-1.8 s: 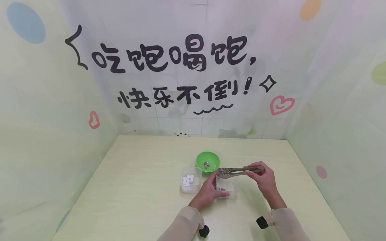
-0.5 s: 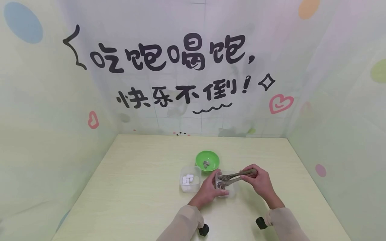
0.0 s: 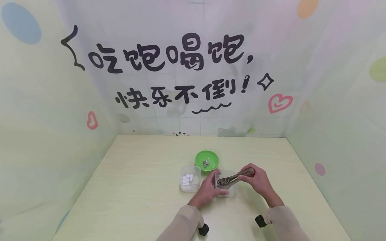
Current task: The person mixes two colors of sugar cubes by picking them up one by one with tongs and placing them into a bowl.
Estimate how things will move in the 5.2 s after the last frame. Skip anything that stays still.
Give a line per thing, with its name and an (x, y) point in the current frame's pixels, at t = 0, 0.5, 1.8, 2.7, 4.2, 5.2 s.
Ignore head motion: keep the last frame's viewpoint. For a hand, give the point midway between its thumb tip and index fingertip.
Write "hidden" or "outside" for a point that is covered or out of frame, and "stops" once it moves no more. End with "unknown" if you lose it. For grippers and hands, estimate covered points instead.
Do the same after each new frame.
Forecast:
metal tongs: (235, 177) (235, 178) (240, 169) (238, 158) (239, 164) (237, 177)
gray-brown sugar cube: hidden hidden (220, 172) (217, 161) hidden hidden
right hand: (234, 174) (234, 174) (243, 166) (241, 156) (241, 160) (236, 173)

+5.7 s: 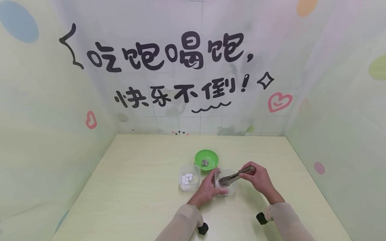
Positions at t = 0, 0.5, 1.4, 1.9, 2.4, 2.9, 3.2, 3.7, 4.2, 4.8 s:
metal tongs: (236, 175) (239, 171) (235, 160) (230, 155) (230, 153) (230, 156) (233, 159) (236, 167) (237, 175) (236, 178)
gray-brown sugar cube: hidden (221, 175) (215, 162) (210, 156) (209, 159) hidden hidden hidden hidden hidden
right hand: (235, 172) (239, 167) (238, 156) (232, 152) (231, 151) (233, 153) (235, 157) (239, 164) (239, 170) (234, 174)

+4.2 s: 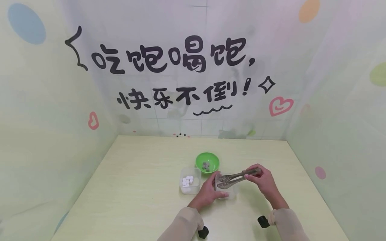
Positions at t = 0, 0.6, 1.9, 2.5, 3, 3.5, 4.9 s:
metal tongs: (238, 177) (237, 180) (236, 180) (237, 178) (237, 180) (240, 179) (241, 161)
right hand: (240, 173) (235, 176) (236, 174) (237, 173) (237, 176) (240, 175) (243, 158)

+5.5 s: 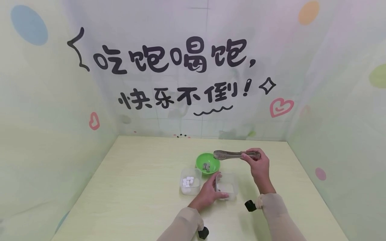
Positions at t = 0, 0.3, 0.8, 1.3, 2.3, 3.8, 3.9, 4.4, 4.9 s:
metal tongs: (236, 155) (236, 154) (238, 158) (239, 171) (236, 181) (239, 172) (240, 171) (240, 163) (236, 158)
gray-brown sugar cube: hidden hidden hidden hidden hidden (220, 174) (221, 173) (218, 164) (214, 158)
right hand: (239, 153) (238, 153) (240, 156) (241, 166) (235, 177) (241, 169) (242, 168) (241, 161) (238, 156)

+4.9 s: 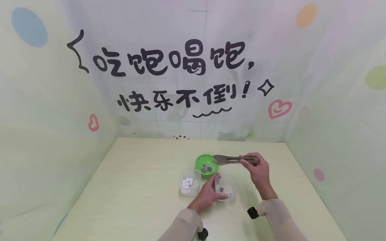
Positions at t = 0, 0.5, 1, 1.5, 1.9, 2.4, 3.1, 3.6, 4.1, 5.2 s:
metal tongs: (235, 160) (235, 160) (238, 167) (239, 178) (237, 182) (236, 182) (238, 176) (240, 170) (239, 163) (234, 159)
gray-brown sugar cube: (221, 189) (221, 189) (221, 189) (221, 189) (221, 189) (220, 188) (219, 180) (219, 172) (218, 163) hidden
right hand: (237, 158) (237, 158) (240, 164) (240, 174) (236, 178) (234, 179) (239, 172) (241, 167) (240, 162) (236, 158)

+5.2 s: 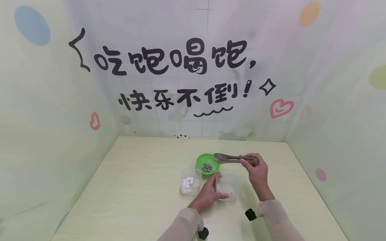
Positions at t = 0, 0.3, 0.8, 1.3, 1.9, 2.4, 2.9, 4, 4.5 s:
metal tongs: (235, 159) (237, 163) (240, 168) (241, 175) (238, 182) (237, 183) (237, 183) (238, 171) (237, 164)
gray-brown sugar cube: hidden hidden hidden hidden hidden hidden (221, 190) (217, 173) (215, 166)
right hand: (237, 158) (239, 161) (242, 165) (244, 171) (237, 177) (236, 182) (236, 179) (240, 167) (239, 163)

